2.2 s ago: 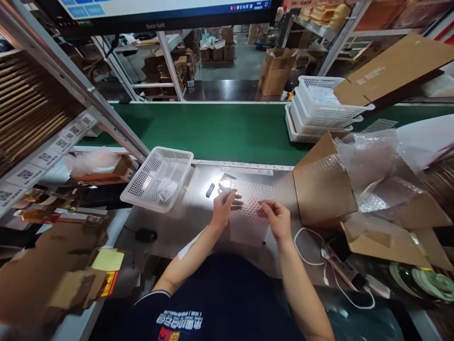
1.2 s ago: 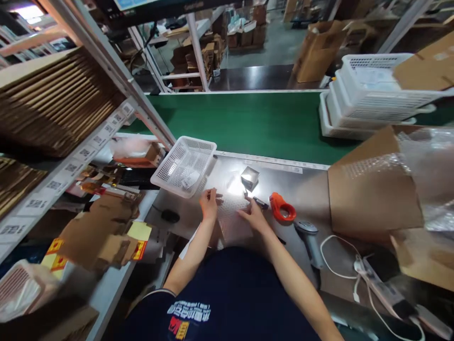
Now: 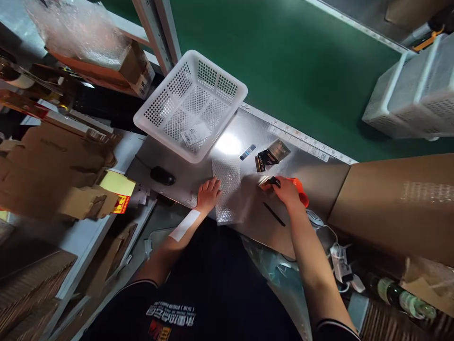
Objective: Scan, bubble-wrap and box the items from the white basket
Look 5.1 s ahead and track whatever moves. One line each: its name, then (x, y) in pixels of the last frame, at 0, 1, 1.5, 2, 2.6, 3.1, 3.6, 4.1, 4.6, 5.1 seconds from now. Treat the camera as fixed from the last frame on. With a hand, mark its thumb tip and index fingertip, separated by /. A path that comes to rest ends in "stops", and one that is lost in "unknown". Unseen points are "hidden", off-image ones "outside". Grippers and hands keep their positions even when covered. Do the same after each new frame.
bubble wrap sheet: (228, 189) (226, 198) (229, 193) (229, 193) (222, 188) stops
black utility knife: (275, 214) (271, 213) (269, 213) (243, 212) (228, 170) (228, 170) (228, 170) (227, 169) (227, 170) (227, 184)
slim black cosmetic box: (274, 181) (221, 163) (230, 163) (232, 161) (231, 162) stops
left hand: (219, 191)/(221, 182) (220, 194)/(222, 184) (224, 165)/(232, 163) stops
right hand: (275, 185)/(273, 180) (225, 169)/(224, 157) (276, 222)/(276, 216) (245, 215)/(245, 209) (230, 183)/(233, 172) (228, 178)/(232, 169) (228, 180)/(233, 169) (228, 180)/(234, 170) (228, 182)/(233, 171) (227, 203)/(232, 190)

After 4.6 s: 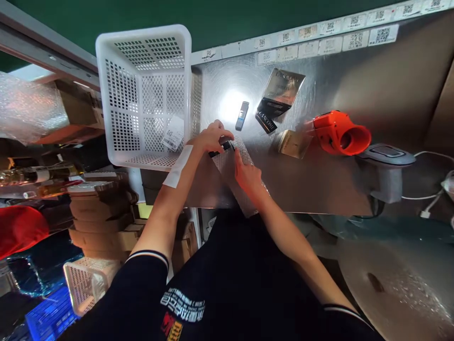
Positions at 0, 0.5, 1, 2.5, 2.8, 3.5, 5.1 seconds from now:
bubble wrap sheet: (233, 175) (236, 175) (243, 176) (255, 182) (266, 180) (307, 182) hidden
black utility knife: (234, 150) (242, 164) (260, 198) hidden hidden (450, 253) hidden
slim black cosmetic box: (223, 147) (221, 148) (221, 147) (219, 150) (222, 154) (250, 152) hidden
left hand: (221, 152)/(232, 140) (221, 151)/(231, 140) (220, 151)/(229, 139) (221, 152)/(219, 150) (224, 157)/(221, 154) (236, 160)/(247, 150) (230, 255)/(234, 247)
right hand: (237, 166)/(238, 149) (248, 188)/(249, 170) (265, 219)/(262, 200) unknown

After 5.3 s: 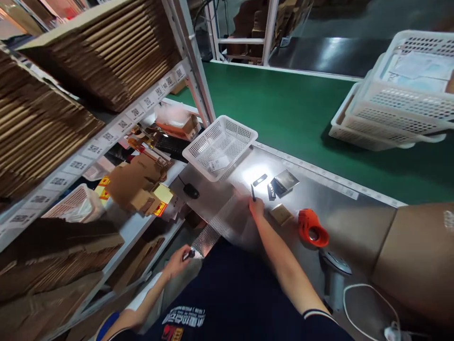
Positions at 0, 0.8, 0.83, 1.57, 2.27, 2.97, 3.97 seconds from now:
bubble wrap sheet: (222, 224) (236, 208) (236, 209) (235, 207) (236, 207) (236, 207) (230, 210)
black utility knife: (253, 192) (265, 197) (269, 198) (251, 198) (287, 217) (279, 217) hidden
small gold box: (282, 214) (282, 214) (282, 214) (248, 198) stops
slim black cosmetic box: (189, 254) (244, 194) (244, 194) hidden hidden (250, 193) (249, 193)
small blue cosmetic box: (260, 180) (260, 180) (260, 180) (260, 180) (260, 180) (260, 180) (250, 190)
small black Lancome box: (271, 191) (271, 191) (271, 191) (271, 191) (271, 191) (271, 191) (275, 207)
left hand: (193, 259)/(190, 255) (240, 195)/(247, 193) (241, 195)/(247, 193) (229, 215)/(236, 213) (240, 200)/(248, 199) (250, 180)/(255, 174) (243, 200)/(250, 200)
right hand: (250, 196)/(248, 203) (258, 198)/(257, 201) (260, 200)/(262, 201) (249, 208)/(256, 195) (279, 221)/(282, 217) (277, 216)/(278, 212) (272, 209)/(272, 211)

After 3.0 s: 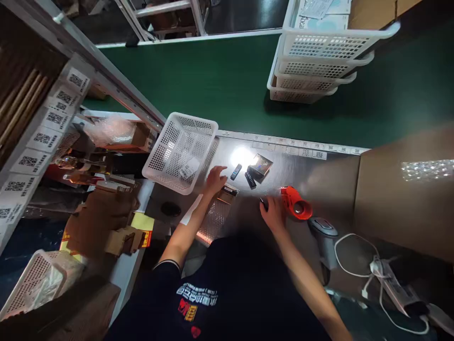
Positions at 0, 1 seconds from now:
small blue cosmetic box: (236, 171) (229, 188)
small black Lancome box: (250, 180) (257, 198)
left hand: (225, 178)/(229, 169) (225, 201)/(232, 197)

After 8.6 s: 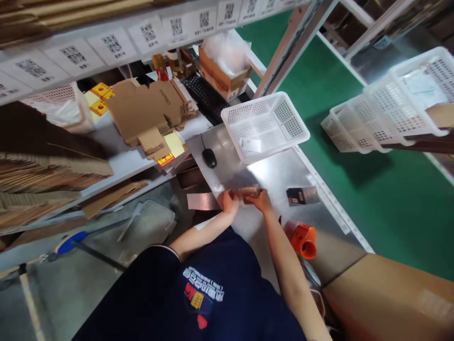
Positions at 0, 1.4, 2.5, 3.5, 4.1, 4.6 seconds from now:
bubble wrap sheet: (216, 200) (232, 194) (225, 194) (227, 195) (219, 197) (230, 192)
left hand: (238, 197)/(237, 190) (251, 186)/(253, 189) (230, 201)/(234, 193) (212, 195)/(205, 196) (210, 197)/(204, 198) (221, 199)/(216, 201)
right hand: (247, 198)/(257, 190) (259, 192)/(269, 185) (243, 198)/(259, 187) (241, 193)/(256, 187) (239, 194)/(252, 185) (240, 193)/(257, 183)

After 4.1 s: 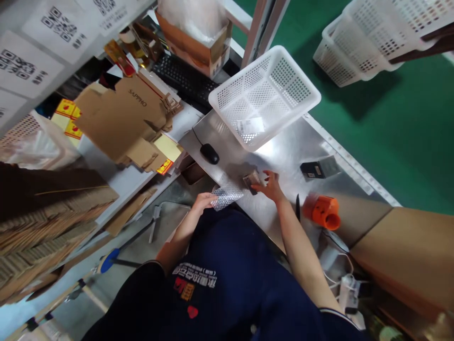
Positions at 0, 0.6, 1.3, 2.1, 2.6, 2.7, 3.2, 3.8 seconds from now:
bubble wrap sheet: (231, 193) (240, 185) (242, 188) (247, 184) (263, 180) (269, 180) (330, 214) (389, 281)
left hand: (221, 197)/(216, 198) (233, 194)/(228, 198) (238, 189)/(233, 190) unknown
right hand: (250, 185)/(261, 171) (251, 183)/(267, 168) (246, 183)/(264, 170) (245, 184)/(249, 179) (270, 190)/(264, 178) (275, 191)/(274, 178) (308, 223)/(347, 195) (371, 307)/(434, 274)

